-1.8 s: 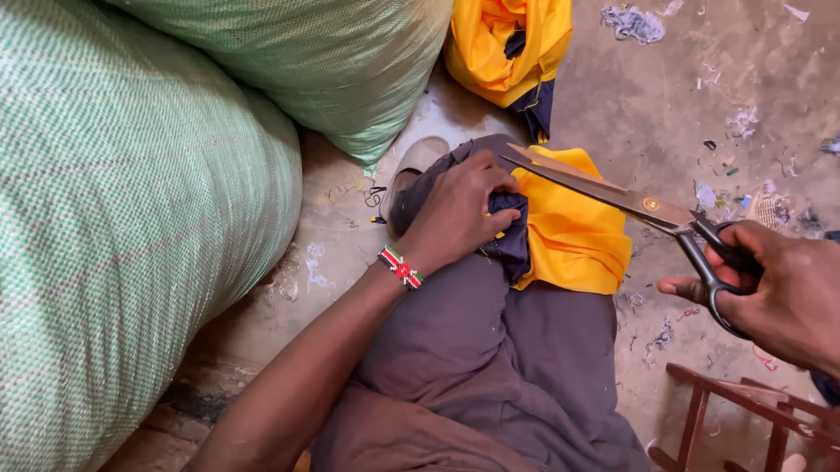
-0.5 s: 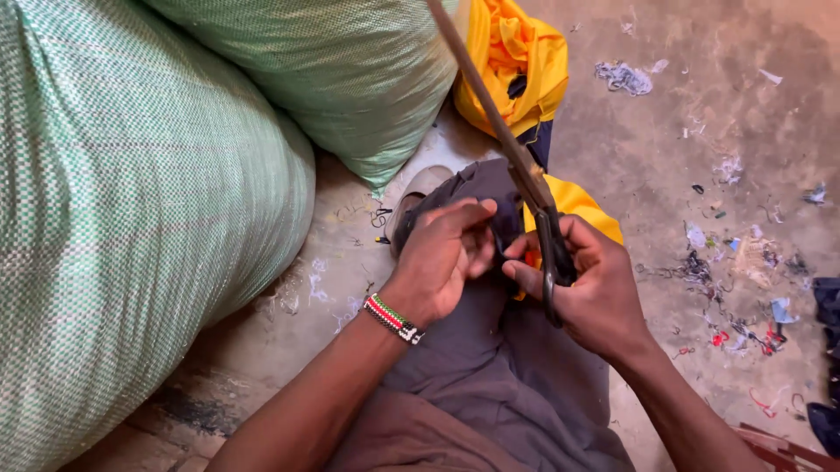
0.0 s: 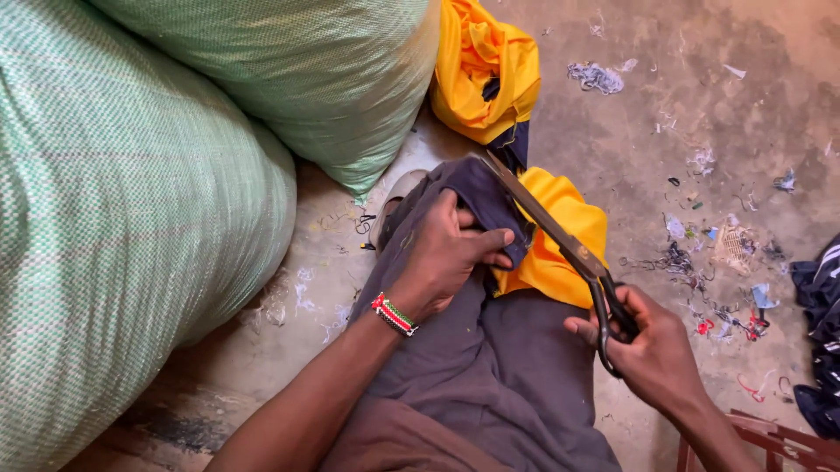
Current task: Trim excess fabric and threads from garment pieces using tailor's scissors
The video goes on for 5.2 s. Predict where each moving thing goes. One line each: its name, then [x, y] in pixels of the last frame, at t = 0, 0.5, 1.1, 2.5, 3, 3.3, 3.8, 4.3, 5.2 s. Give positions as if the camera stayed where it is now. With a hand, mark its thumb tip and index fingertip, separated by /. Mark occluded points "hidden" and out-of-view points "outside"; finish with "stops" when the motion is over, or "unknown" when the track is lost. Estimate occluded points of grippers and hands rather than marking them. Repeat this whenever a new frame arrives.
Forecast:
black-handled tailor's scissors: [577, 253] [583, 275] [556, 272] [562, 292] [554, 288] [552, 289] [558, 290] [561, 294] [558, 287]
yellow and navy jersey: [538, 233] [552, 231] [534, 221] [530, 220] [527, 216] [527, 218] [534, 222] stops
left hand: [504, 237]/[487, 209] [534, 247]/[537, 175] [495, 246]/[508, 192] [495, 250]/[498, 223] [493, 252]/[503, 232] [493, 248]/[485, 232] [503, 254]/[483, 249] [500, 234]/[501, 192] [508, 264]/[509, 206]
right hand: [573, 331]/[599, 326] [559, 353]/[598, 345] [539, 349]/[573, 347] [549, 379]/[597, 367] [536, 378]/[589, 359] [540, 383]/[586, 368] [544, 372]/[582, 372] [541, 378]/[591, 372] [538, 377]/[586, 364]

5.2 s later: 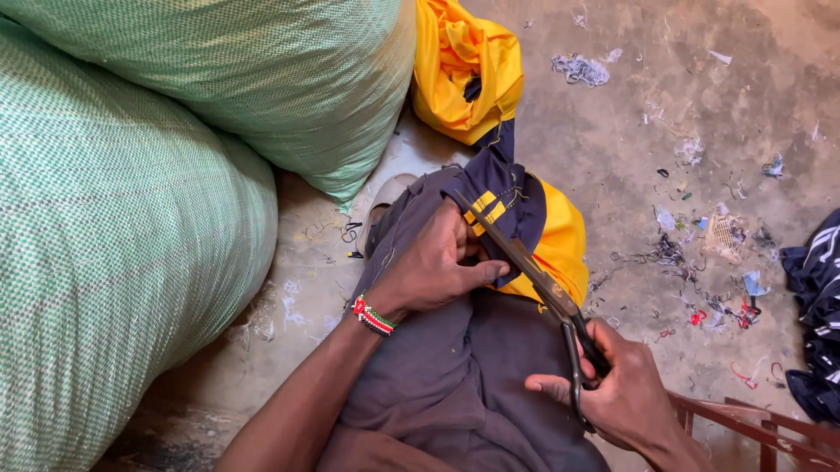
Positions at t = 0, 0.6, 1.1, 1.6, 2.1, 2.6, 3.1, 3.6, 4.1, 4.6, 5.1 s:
black-handled tailor's scissors: [551, 292] [563, 298] [562, 307] [567, 301] [562, 305] [559, 299] [597, 282] [754, 250] [735, 250] [714, 250] [601, 374]
yellow and navy jersey: [529, 229] [541, 230] [537, 231] [544, 234] [542, 230] [545, 233] [549, 248] [593, 287] [754, 331] [529, 260] [533, 263]
left hand: [498, 275]/[496, 214] [512, 265]/[512, 216] [510, 286]/[514, 229] [509, 275]/[515, 237] [509, 276]/[512, 226] [509, 289]/[510, 239] [527, 315]/[531, 284] [489, 241]/[516, 202] [628, 226]/[645, 227] [445, 176]/[438, 155] [485, 305]/[500, 296]
right hand: [534, 386]/[583, 371] [539, 387]/[592, 376] [547, 382]/[589, 380] [552, 383]/[601, 382] [547, 389]/[597, 386] [544, 381]/[595, 377] [572, 337]/[585, 339] [706, 325]/[714, 322] unknown

